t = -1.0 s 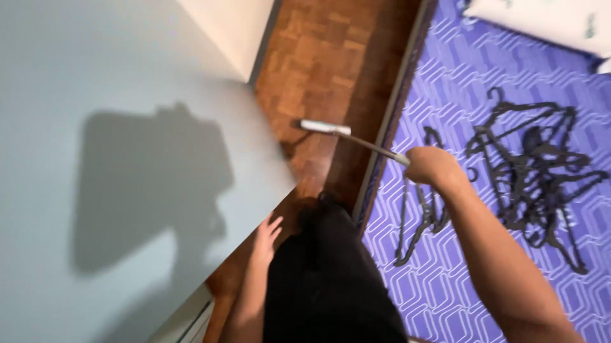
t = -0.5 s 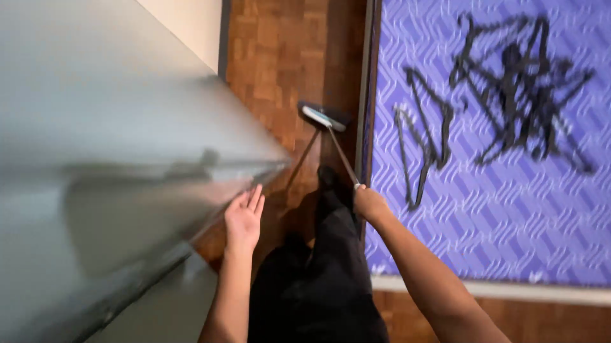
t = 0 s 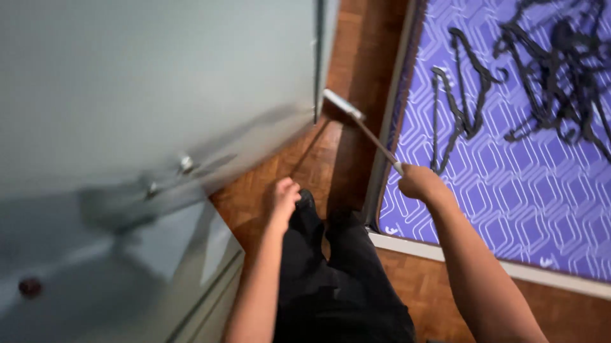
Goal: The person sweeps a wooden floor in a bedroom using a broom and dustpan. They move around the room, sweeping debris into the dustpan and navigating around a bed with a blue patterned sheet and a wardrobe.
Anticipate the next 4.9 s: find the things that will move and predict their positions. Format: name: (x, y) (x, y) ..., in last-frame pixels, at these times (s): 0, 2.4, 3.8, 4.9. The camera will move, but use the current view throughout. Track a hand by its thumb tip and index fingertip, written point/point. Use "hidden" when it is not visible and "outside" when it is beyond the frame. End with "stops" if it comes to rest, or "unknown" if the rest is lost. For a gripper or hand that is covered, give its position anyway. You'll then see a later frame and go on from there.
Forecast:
broom with white head and metal handle: (370, 134) (262, 250) (266, 328) outside
left hand: (298, 184)/(294, 181) outside outside outside
right hand: (403, 185)/(404, 172) (299, 240)/(299, 240) (290, 323)/(298, 315) outside

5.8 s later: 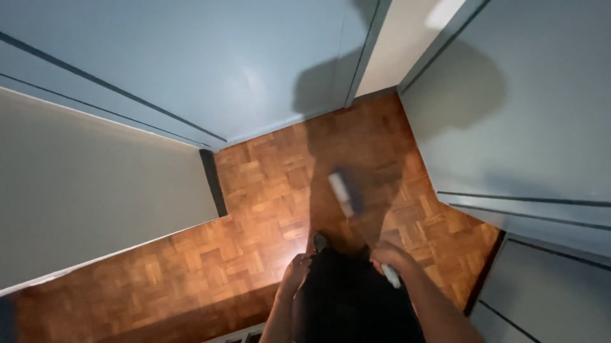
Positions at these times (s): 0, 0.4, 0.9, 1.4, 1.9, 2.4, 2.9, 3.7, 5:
broom with white head and metal handle: (358, 224) (393, 178) (326, 182) (284, 152) (258, 194) (254, 214) (234, 219) outside outside
left hand: (308, 260)/(311, 257) (311, 251)/(309, 240) (331, 247)/(330, 243) (316, 278)/(314, 273) (296, 303)/(295, 296) (289, 284)/(287, 280) (269, 276)/(264, 271) outside/(270, 338) (276, 283)/(275, 281)
right hand: (378, 253)/(377, 257) (422, 201)/(428, 195) (351, 199)/(352, 198) (323, 157)/(318, 149) (285, 181)/(282, 176) (286, 205)/(281, 203) (245, 202)/(249, 198) (229, 317)/(230, 304) outside

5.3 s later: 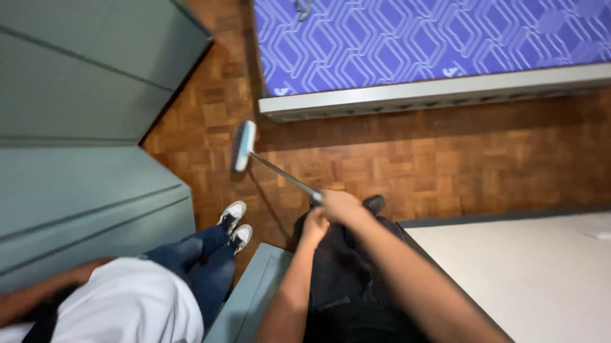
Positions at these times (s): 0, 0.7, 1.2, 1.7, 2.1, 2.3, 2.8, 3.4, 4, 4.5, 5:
broom with white head and metal handle: (280, 171) (351, 195) (312, 190) (397, 193) (306, 195) (387, 193) (336, 217) (444, 219) (380, 199) (529, 183) (390, 184)
left hand: (329, 217)/(328, 212) (303, 210)/(303, 205) (303, 206)/(305, 199) (312, 199)/(312, 192) (321, 206)/(324, 198) (322, 209)/(323, 203) (317, 219)/(317, 211) (349, 253)/(347, 244) (352, 244)/(353, 234) (335, 245)/(335, 237) (341, 197)/(344, 189)
right hand: (329, 208)/(327, 199) (387, 233)/(391, 227) (359, 219)/(361, 213) (437, 221)/(440, 229) (360, 225)/(364, 221) (426, 231)/(430, 220) (395, 248)/(398, 249) (496, 259)/(500, 258) (432, 232)/(435, 229) (563, 223)/(567, 232) (447, 226)/(449, 213)

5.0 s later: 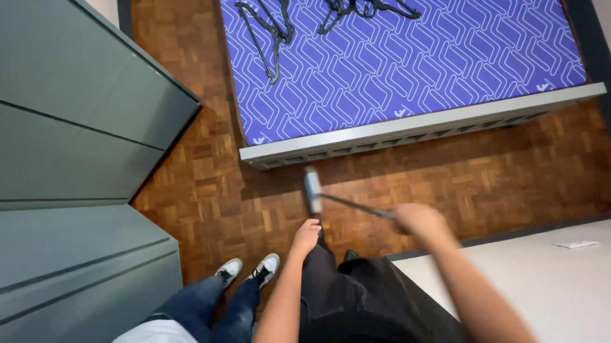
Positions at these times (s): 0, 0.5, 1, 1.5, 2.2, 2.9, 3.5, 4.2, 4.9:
broom with white head and metal handle: (351, 204) (375, 206) (338, 202) (406, 204) (328, 213) (351, 207) (418, 197) (299, 250) (322, 258)
left hand: (316, 225)/(319, 218) (310, 227)/(309, 221) (322, 226)/(321, 219) (320, 229)/(319, 222) (326, 230)/(325, 223) (331, 227)/(331, 222) (336, 235)/(333, 231) (338, 273)/(326, 259) (290, 288)/(284, 277)
right hand: (404, 234)/(405, 223) (414, 234)/(416, 228) (389, 218)/(390, 216) (457, 225)/(458, 222) (385, 233)/(391, 230) (397, 228)/(398, 224) (465, 222)/(470, 221) (358, 260)/(363, 258) (374, 288)/(381, 286)

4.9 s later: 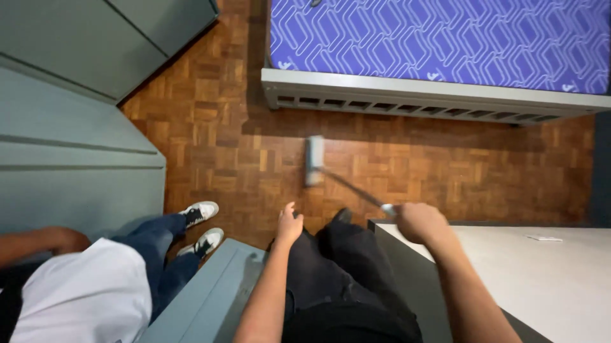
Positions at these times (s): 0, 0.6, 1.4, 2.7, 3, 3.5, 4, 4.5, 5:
broom with white head and metal handle: (349, 186) (416, 195) (373, 117) (314, 204) (354, 187) (375, 272) (399, 269) (409, 218) (377, 220)
left hand: (300, 215)/(293, 204) (302, 209)/(296, 197) (292, 109)/(293, 101) (397, 150)/(394, 159) (373, 159)/(371, 166) (377, 175)/(375, 182) (423, 179)/(418, 186) (399, 177)/(392, 185) (399, 155)/(395, 164)
right hand: (400, 221)/(404, 221) (471, 231)/(474, 231) (414, 151)/(411, 160) (284, 183)/(281, 176) (328, 161)/(321, 162) (347, 237)/(347, 247) (381, 239)/(377, 242) (388, 191)/(384, 194) (366, 186)/(358, 190)

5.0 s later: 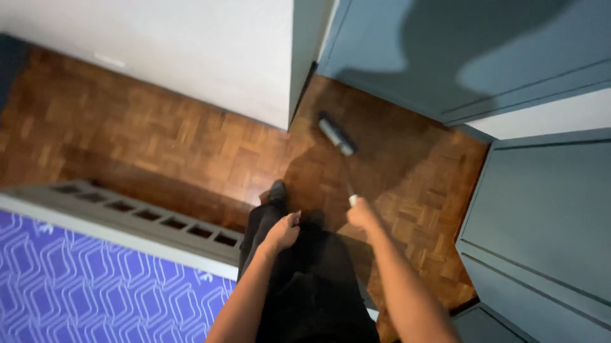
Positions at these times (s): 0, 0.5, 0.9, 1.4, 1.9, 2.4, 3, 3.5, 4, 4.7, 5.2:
broom with white head and metal handle: (346, 171) (366, 201) (257, 189) (295, 200) (201, 173) (196, 174) (186, 190) (136, 163) (233, 217) (46, 117) (116, 154)
left hand: (298, 227)/(299, 215) (275, 214)/(279, 203) (215, 189)/(222, 180) (198, 195)/(206, 184) (175, 183)/(185, 172) (80, 143)/(96, 133) (61, 140)/(78, 133) (101, 166)/(115, 157) (107, 168)/(120, 158) (12, 100)/(35, 93) outside/(14, 101)
right hand: (353, 213)/(355, 207) (380, 254)/(390, 249) (243, 228)/(239, 235) (284, 252)/(295, 246) (211, 227)/(215, 227) (173, 201)/(180, 206) (163, 243)/(184, 237) (115, 206)/(134, 200) (216, 263)/(220, 267) (20, 160)/(24, 163) (88, 183)/(93, 194)

